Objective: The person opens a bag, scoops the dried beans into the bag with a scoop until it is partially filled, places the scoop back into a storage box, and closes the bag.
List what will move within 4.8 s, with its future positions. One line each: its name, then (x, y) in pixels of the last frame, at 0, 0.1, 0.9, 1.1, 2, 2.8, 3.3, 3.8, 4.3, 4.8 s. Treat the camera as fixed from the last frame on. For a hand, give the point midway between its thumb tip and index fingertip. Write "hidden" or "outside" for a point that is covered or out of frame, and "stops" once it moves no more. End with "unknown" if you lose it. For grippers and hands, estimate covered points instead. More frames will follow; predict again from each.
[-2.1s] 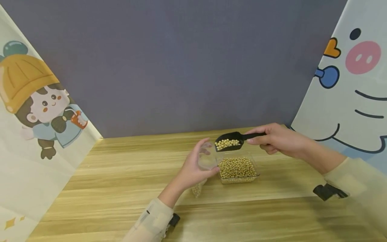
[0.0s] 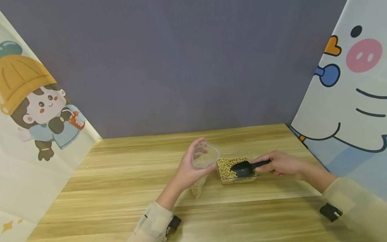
black plastic scoop: (246, 168) (245, 169) (240, 170) (241, 169) (250, 148) (222, 143) (222, 144) (257, 147) (261, 158) (256, 158)
right hand: (257, 168) (256, 168) (250, 170) (252, 169) (265, 148) (236, 139) (235, 142) (267, 143) (264, 152) (258, 150)

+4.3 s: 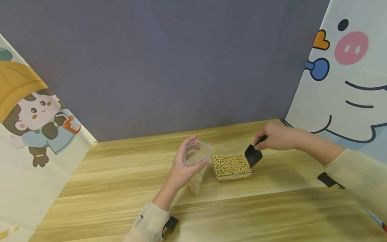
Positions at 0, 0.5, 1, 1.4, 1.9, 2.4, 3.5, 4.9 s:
black plastic scoop: (254, 154) (249, 154) (246, 152) (250, 153) (243, 160) (244, 153) (229, 155) (242, 165)
right hand: (257, 148) (251, 147) (252, 143) (249, 144) (245, 150) (241, 148) (234, 151) (254, 165)

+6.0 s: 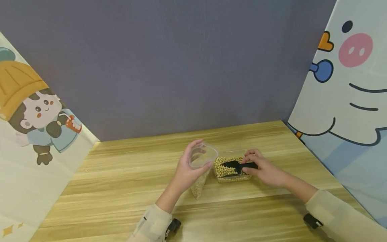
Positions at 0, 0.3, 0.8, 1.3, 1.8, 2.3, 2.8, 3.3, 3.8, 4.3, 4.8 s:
black plastic scoop: (236, 167) (240, 166) (241, 159) (234, 135) (221, 143) (220, 142) (251, 148) (247, 156) (242, 158) (233, 161) (231, 162)
right hand: (245, 168) (249, 166) (254, 160) (250, 133) (234, 138) (234, 138) (263, 145) (257, 154) (253, 157) (243, 161) (243, 162)

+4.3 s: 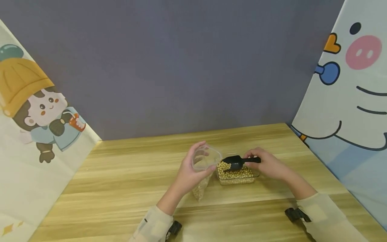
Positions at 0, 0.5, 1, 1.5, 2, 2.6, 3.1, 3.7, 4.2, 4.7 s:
black plastic scoop: (236, 163) (234, 164) (237, 164) (245, 154) (235, 145) (224, 150) (255, 153) (254, 157) (244, 159) (252, 156)
right hand: (247, 163) (246, 164) (249, 162) (259, 152) (251, 141) (236, 146) (269, 150) (264, 153) (253, 157) (259, 154)

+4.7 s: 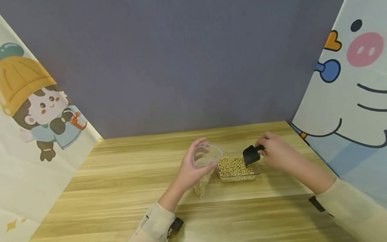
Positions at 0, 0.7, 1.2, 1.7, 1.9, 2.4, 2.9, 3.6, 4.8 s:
black plastic scoop: (252, 154) (245, 165) (240, 167) (239, 166) (241, 165) (242, 137) (221, 145) (234, 134) (239, 163)
right hand: (259, 152) (256, 163) (249, 167) (251, 165) (253, 164) (258, 137) (236, 139) (250, 131) (249, 162)

